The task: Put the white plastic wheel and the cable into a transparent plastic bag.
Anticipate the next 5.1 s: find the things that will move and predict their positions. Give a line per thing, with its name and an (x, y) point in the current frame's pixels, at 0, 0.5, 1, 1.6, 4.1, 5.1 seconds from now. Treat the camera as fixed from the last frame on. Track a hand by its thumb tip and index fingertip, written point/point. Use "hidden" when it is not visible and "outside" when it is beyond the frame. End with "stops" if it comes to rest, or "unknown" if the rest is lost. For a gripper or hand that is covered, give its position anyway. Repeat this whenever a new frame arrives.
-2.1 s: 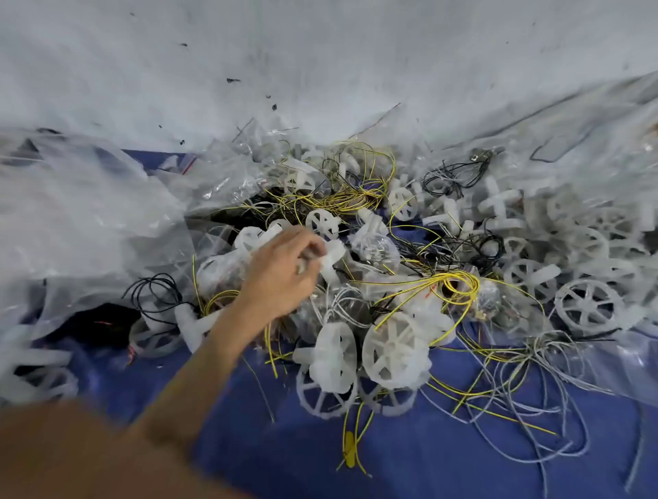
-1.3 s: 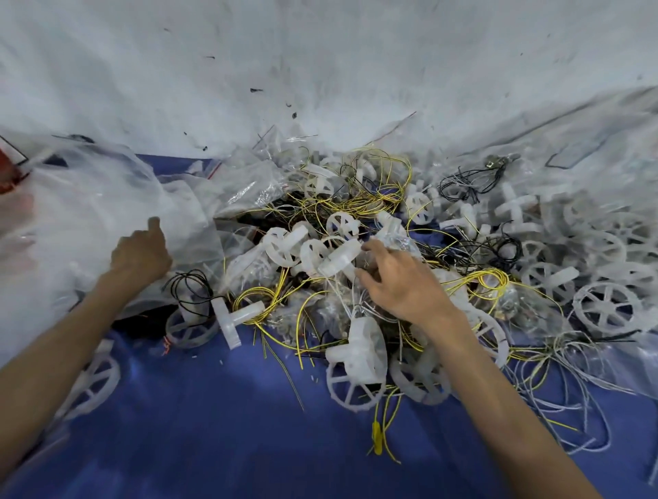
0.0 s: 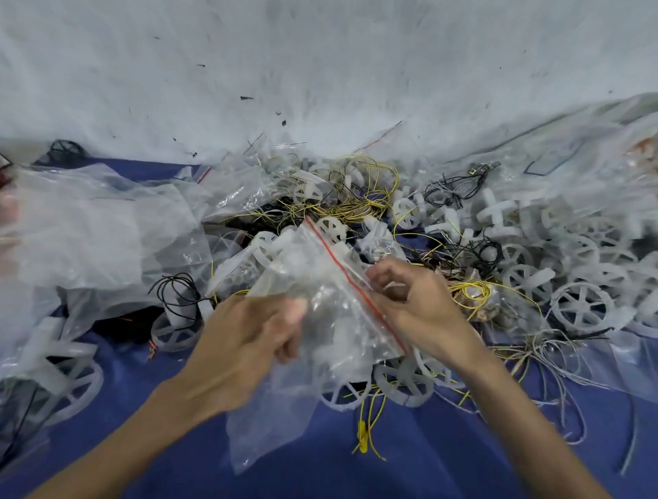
clear zip bag with red seal: (308, 340) (260, 364) (297, 335) (277, 346) (293, 340) (254, 410)
white plastic spoked wheel: (440, 362) (440, 362) (461, 339) (478, 321) hidden hidden
white plastic spoked wheel: (347, 349) (347, 349) (400, 309) stops
white plastic spoked wheel: (344, 386) (344, 386) (384, 349) (389, 341) stops
white plastic spoked wheel: (403, 379) (420, 362) (433, 348) (426, 354) stops
left hand: (297, 306)/(289, 343) (274, 312)/(259, 320) (370, 301)/(367, 304) (332, 336)/(331, 342) (410, 416)/(418, 419) (373, 380)/(357, 378)
right hand: (355, 291)/(357, 285) (381, 319)/(386, 316) (435, 319)/(438, 283) (460, 336)/(479, 288) unknown

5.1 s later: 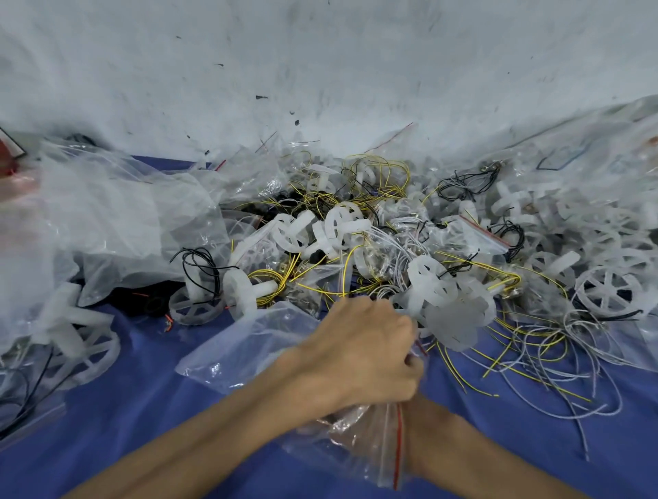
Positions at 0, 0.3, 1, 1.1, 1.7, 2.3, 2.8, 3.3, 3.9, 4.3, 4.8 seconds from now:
clear zip bag with red seal: (283, 370) (309, 390) (305, 380) (310, 381) (328, 375) (319, 367) (325, 356) (311, 365) (327, 372) (330, 372) (334, 364)
white plastic spoked wheel: hidden (286, 407) (286, 400) (289, 398) (316, 383) (317, 367) (280, 370) (247, 373) (266, 380) (270, 382) (278, 390)
white plastic spoked wheel: (430, 280) (430, 280) (435, 254) (441, 244) (403, 319) hidden hidden (271, 354) (303, 388) (303, 388) (307, 375)
coiled white cable: hidden hidden hidden hidden (403, 254) (403, 254) (403, 254) (403, 254) (400, 255) (422, 247) (448, 210)
left hand: (407, 342)/(392, 337) (383, 313)/(381, 303) (360, 338)/(382, 324) (367, 333)/(374, 320) (392, 343)/(387, 296) (405, 317)/(395, 252) (421, 315)/(426, 281) (411, 317)/(405, 280) (394, 316)/(386, 324) (397, 313)/(390, 310) (398, 291)/(393, 271)

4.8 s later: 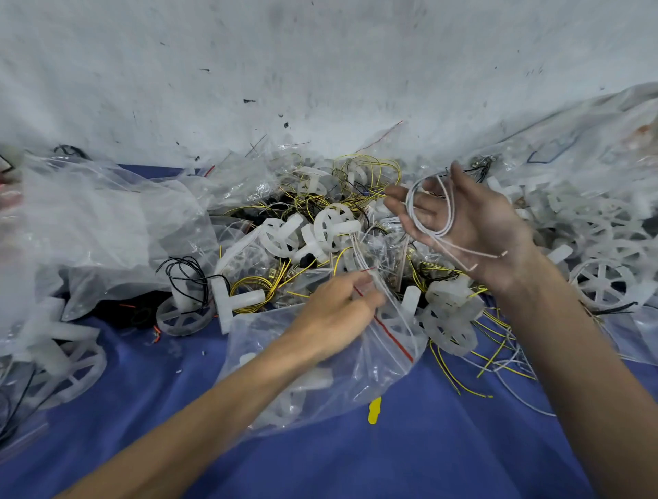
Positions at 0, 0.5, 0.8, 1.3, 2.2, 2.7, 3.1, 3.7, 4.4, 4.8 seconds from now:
clear zip bag with red seal: (324, 370) (312, 366) (311, 361) (306, 356) (299, 360) (300, 386) (289, 400) (296, 391) stops
white plastic spoked wheel: (267, 399) (260, 402) (260, 401) (257, 393) (254, 389) (253, 397) (222, 447) (241, 433) stops
white plastic spoked wheel: (296, 383) (289, 376) (289, 377) (286, 367) (284, 366) (271, 395) (261, 416) (303, 384) stops
coiled white cable: (431, 209) (388, 221) (384, 216) (381, 227) hidden hidden hidden hidden hidden hidden
white plastic spoked wheel: (404, 322) (404, 322) (404, 322) (404, 322) (404, 322) (404, 322) (404, 322) (430, 314) (410, 312) (406, 326)
left hand: (386, 293)/(382, 272) (359, 246)/(373, 262) (340, 237)/(374, 275) (354, 243)/(367, 253) (341, 253)/(373, 242) (384, 292)/(406, 285) (357, 302)/(371, 283) (340, 311)/(350, 300) (346, 303)/(360, 282) (353, 310)/(371, 291)
right hand: (443, 162)/(420, 186) (382, 217)/(366, 197) (400, 184)/(354, 210) (385, 211)/(361, 239) (337, 313)/(343, 314) unknown

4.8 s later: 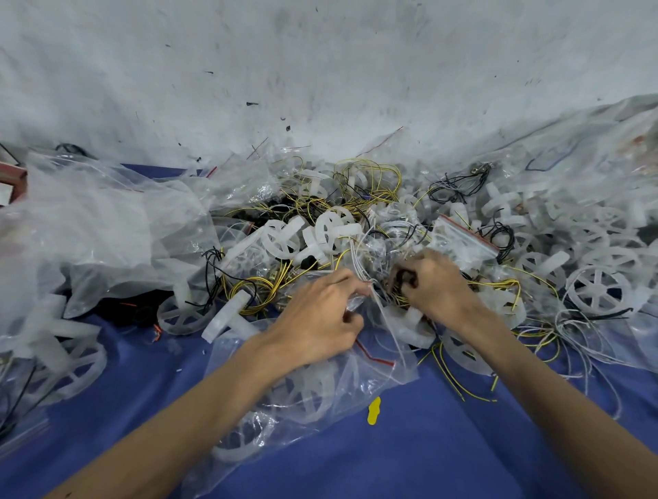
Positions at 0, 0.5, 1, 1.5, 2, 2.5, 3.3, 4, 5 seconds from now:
clear zip bag with red seal: (298, 391) (300, 390) (281, 384) (287, 386) (288, 385) (295, 386) (301, 378) (301, 377) (296, 385)
white plastic spoked wheel: (243, 429) (241, 426) (235, 423) (239, 417) stops
white plastic spoked wheel: (304, 389) (307, 387) (292, 381) (294, 376) (301, 379) stops
small black ring: (406, 279) (381, 303) hidden hidden hidden hidden hidden hidden hidden
coiled yellow cable: (496, 287) (496, 287) (496, 287) (496, 287) (496, 287) (492, 230) (424, 265) (407, 241) (403, 288)
coiled black cable: hidden hidden hidden hidden hidden (477, 245) (454, 256) (422, 272) (422, 272)
left hand: (354, 312)/(372, 293) (353, 301)/(378, 291) (354, 270)/(376, 280) (323, 288)/(343, 296) (337, 296)/(350, 295) (350, 295)/(357, 296) (381, 272)/(375, 271) (400, 241)/(403, 248) (367, 323)/(363, 325)
right hand: (404, 280)/(396, 263) (387, 293)/(369, 297) (344, 331)/(347, 340) (362, 321)/(334, 315) (455, 289)/(459, 291) (483, 210)/(493, 230) (432, 186)/(410, 173) (403, 201)/(372, 214) (394, 274)/(385, 272)

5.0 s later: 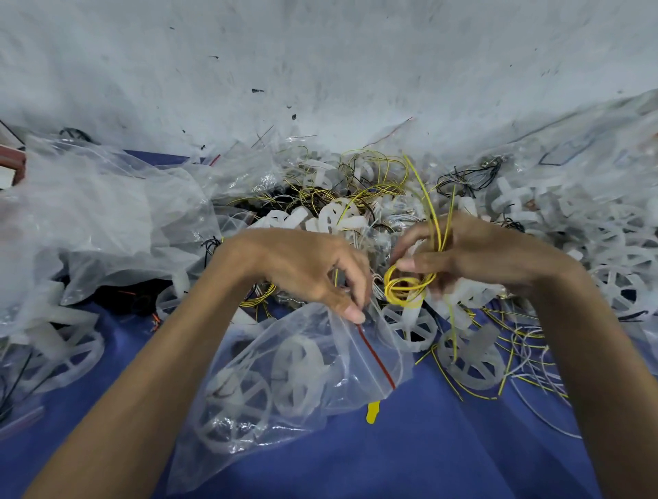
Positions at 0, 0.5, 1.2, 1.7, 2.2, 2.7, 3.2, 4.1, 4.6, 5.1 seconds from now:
clear zip bag with red seal: (293, 381) (288, 362) (271, 365) (275, 365) (275, 359) (281, 355) (282, 358) (281, 359) (282, 353) (297, 367)
white plastic spoked wheel: (232, 412) (226, 414) (230, 435) (231, 434) (233, 434) (233, 434) (234, 435) (234, 434) (240, 427) (263, 438)
white plastic spoked wheel: (298, 376) (278, 378) (256, 381) (259, 384) (259, 382) (260, 382) (261, 382) (261, 383) (271, 381) (290, 389)
coiled yellow cable: (408, 283) (284, 329) (233, 342) (242, 342) (245, 342) (246, 344) (248, 343) (245, 343) (240, 339) (263, 366)
coiled black cable: (429, 267) (429, 267) (431, 249) (431, 242) (411, 231) (405, 237) (400, 238) (391, 270) (296, 341) (313, 339)
left hand: (369, 319)/(365, 320) (400, 269)/(394, 275) (361, 271)/(353, 280) (366, 275)/(353, 286) (377, 263)/(363, 269) (387, 240)/(361, 249) (373, 253)/(345, 276) (383, 265)/(368, 271) (380, 244)/(368, 255) (405, 270)/(388, 278)
right hand: (399, 269)/(389, 266) (349, 343)/(343, 318) (389, 273)/(376, 267) (439, 237)/(439, 247) (429, 216)/(409, 220) (412, 219)/(424, 247) (418, 220)/(384, 205) (374, 260)/(365, 273) (327, 309)/(340, 307) (362, 323)/(362, 328)

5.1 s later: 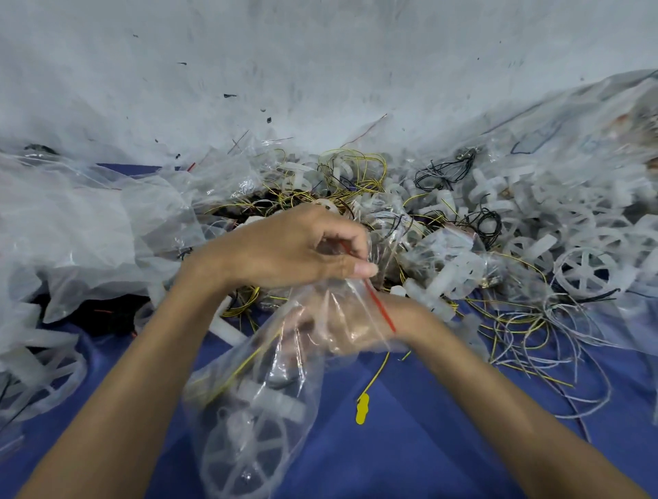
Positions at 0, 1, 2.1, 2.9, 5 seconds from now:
clear zip bag with red seal: (278, 376) (246, 373) (288, 241) (281, 252) hidden
white plastic spoked wheel: (271, 399) (260, 380) hidden hidden hidden
coiled yellow cable: (231, 381) (215, 380) (317, 302) (273, 310) hidden
coiled black cable: (293, 345) hidden (271, 258) (261, 268) hidden
coiled white cable: hidden (350, 263) (406, 205) (396, 205) hidden
left hand: (380, 268)/(364, 277) (289, 256)/(271, 266) (247, 130)/(257, 136) (241, 118)/(255, 160) unknown
right hand: (345, 324)/(345, 328) (344, 293)/(350, 268) (405, 191)/(392, 189) (398, 184)/(389, 175) (340, 283)/(332, 296)

